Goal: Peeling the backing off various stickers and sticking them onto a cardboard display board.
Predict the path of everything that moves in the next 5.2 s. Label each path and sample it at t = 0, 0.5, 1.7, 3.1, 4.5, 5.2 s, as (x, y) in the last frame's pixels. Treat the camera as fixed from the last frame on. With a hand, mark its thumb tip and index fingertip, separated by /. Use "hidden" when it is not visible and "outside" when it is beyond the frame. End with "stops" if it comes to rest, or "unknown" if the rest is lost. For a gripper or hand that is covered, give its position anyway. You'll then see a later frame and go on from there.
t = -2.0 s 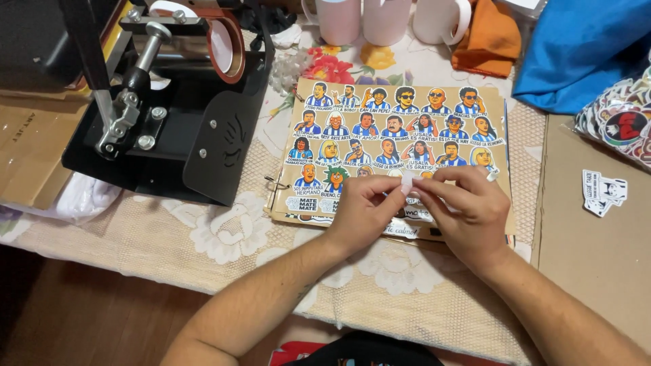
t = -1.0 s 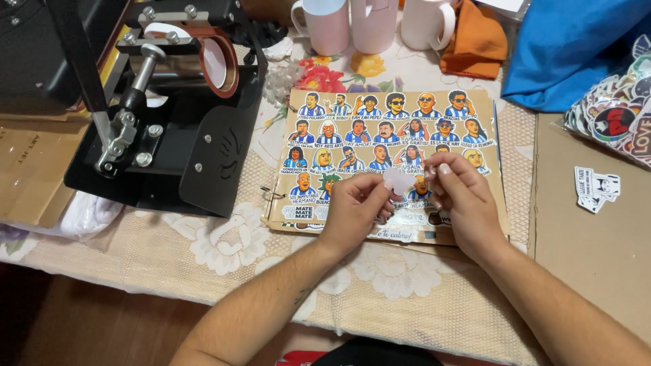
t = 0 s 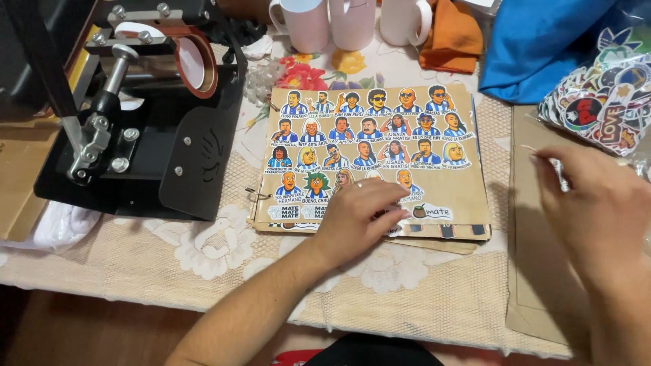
orange lettering sticker: (530, 149) (579, 188) stops
white mate sticker: (432, 212) (432, 212) (431, 218) (410, 200) (401, 188) (403, 186)
left hand: (407, 212)/(410, 193) (415, 227)/(415, 208) (438, 255)/(402, 237) (391, 192)/(396, 201) (399, 200)/(405, 201) (397, 200)/(403, 200)
right hand: (530, 160)/(536, 159) (457, 236)/(459, 204) (455, 219)/(453, 191) (485, 210)/(501, 210) (416, 204)/(414, 201) (413, 203)/(414, 196)

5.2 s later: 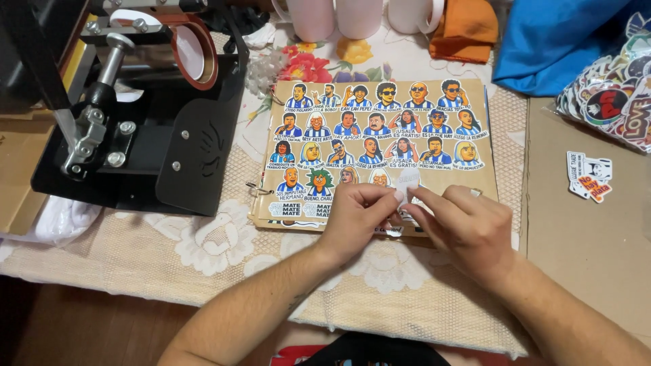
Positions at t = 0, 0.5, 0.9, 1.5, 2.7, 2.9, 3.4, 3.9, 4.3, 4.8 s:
right hand: (417, 203)/(418, 195) (427, 199)/(424, 194) (420, 200)/(418, 199) (433, 187)/(438, 185) (443, 189)/(442, 191) (409, 205)/(417, 194) (413, 202)/(413, 200) (417, 197)/(421, 198) (448, 175)/(441, 177) (448, 169)/(440, 175)

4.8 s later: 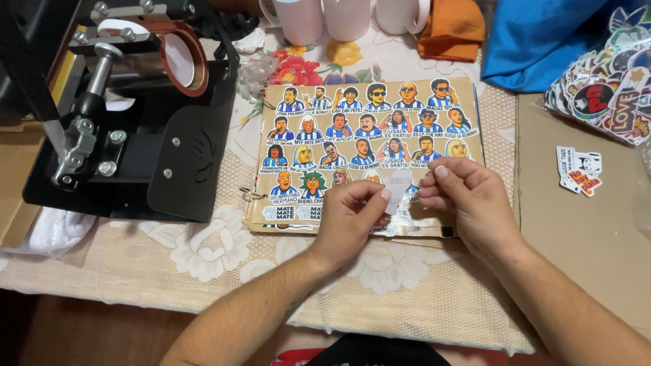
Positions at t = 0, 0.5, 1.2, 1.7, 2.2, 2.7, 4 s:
white mate sticker: (397, 189) (431, 192) (554, 163) stops
white mate sticker: hidden hidden hidden (405, 211) (381, 188) (390, 192) (401, 193)
left hand: (389, 192)/(397, 198) (404, 206)/(415, 195) (398, 225)/(390, 224) (397, 220)/(390, 220) (375, 191)/(378, 189) (377, 185)/(382, 189) (399, 195)/(406, 191)
right hand: (439, 169)/(431, 174) (446, 189)/(448, 183) (433, 231)/(428, 217) (423, 216)/(411, 208) (422, 221)/(412, 215) (402, 203)/(397, 201) (412, 196)/(406, 197)

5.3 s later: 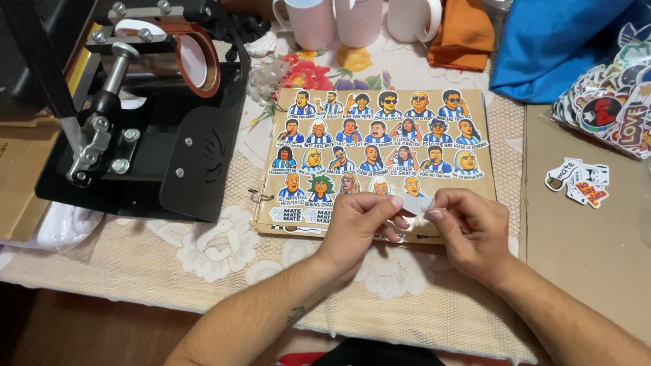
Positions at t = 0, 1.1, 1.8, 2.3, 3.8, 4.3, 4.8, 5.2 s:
white mate sticker: (415, 204) (410, 197) (567, 190) stops
white mate word sticker: hidden hidden hidden hidden (352, 228) (355, 218) (359, 207) (360, 214)
left hand: (400, 200)/(406, 206) (389, 190)/(396, 193) (353, 229)/(364, 226) (360, 238)/(364, 227) (353, 243)/(356, 225) (356, 215)/(351, 220) (348, 203)/(336, 218) (371, 229)/(346, 220)
right hand: (429, 207)/(429, 210) (464, 182)/(446, 184) (544, 191)/(556, 192) (404, 223)/(403, 207) (397, 249)/(403, 244) (397, 225)/(389, 218) (385, 238)/(388, 216) (391, 228)/(375, 210)

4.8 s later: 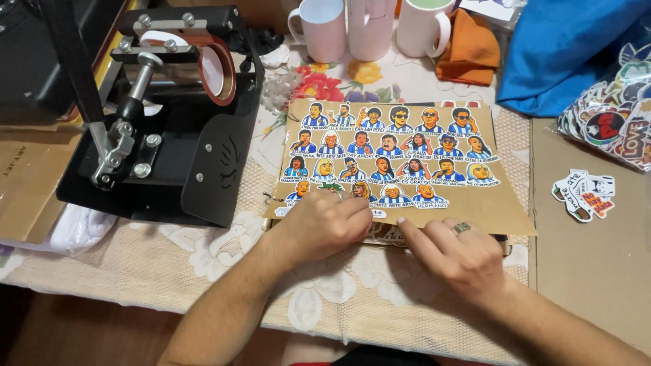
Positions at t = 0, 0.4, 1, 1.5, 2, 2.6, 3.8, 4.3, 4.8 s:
cardboard sticker display page: (397, 165) (396, 165) (401, 158) (397, 154) (394, 157) (404, 152) (403, 166) (407, 167) (394, 171)
white mate word sticker: (374, 213) (375, 220) (372, 206) (372, 202) (377, 208) (375, 206) (352, 212) (346, 191) (359, 188)
left hand: (364, 210)/(352, 224) (386, 235)/(361, 226) (378, 217)/(382, 204) (361, 202)/(357, 205) (364, 200)/(357, 219) (364, 204)/(356, 218) (365, 207)/(345, 212) (339, 185)/(326, 201) (343, 179)/(340, 196)
right hand: (401, 244)/(403, 222) (406, 235)/(391, 216) (400, 218)/(403, 212) (440, 201)/(439, 198) (450, 209)/(461, 183) (554, 108)/(490, 125) (377, 209)/(389, 253) (397, 205)/(387, 237) (376, 221)/(372, 220)

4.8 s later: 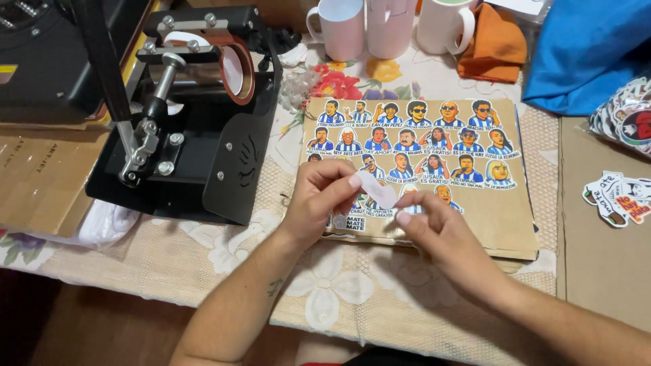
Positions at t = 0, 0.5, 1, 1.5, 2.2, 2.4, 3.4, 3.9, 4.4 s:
white mate word sticker: (376, 189) (396, 194) (396, 193) (390, 199) (391, 202) (391, 199) (377, 186) (380, 182) (381, 188)
left hand: (360, 180)/(358, 198) (384, 192)/(386, 197) (391, 199)/(394, 199) (389, 198)/(393, 200) (388, 202)/(389, 215) (381, 200)/(387, 214) (363, 184)/(371, 194) (366, 180)/(373, 190) (368, 185)/(372, 194)
right hand: (394, 223)/(389, 222) (412, 201)/(406, 207) (412, 199)/(420, 193) (405, 202)/(401, 203) (402, 206)/(405, 205) (409, 203)/(409, 204) (415, 204)/(412, 204) (442, 167)/(440, 179) (422, 177)/(413, 181)

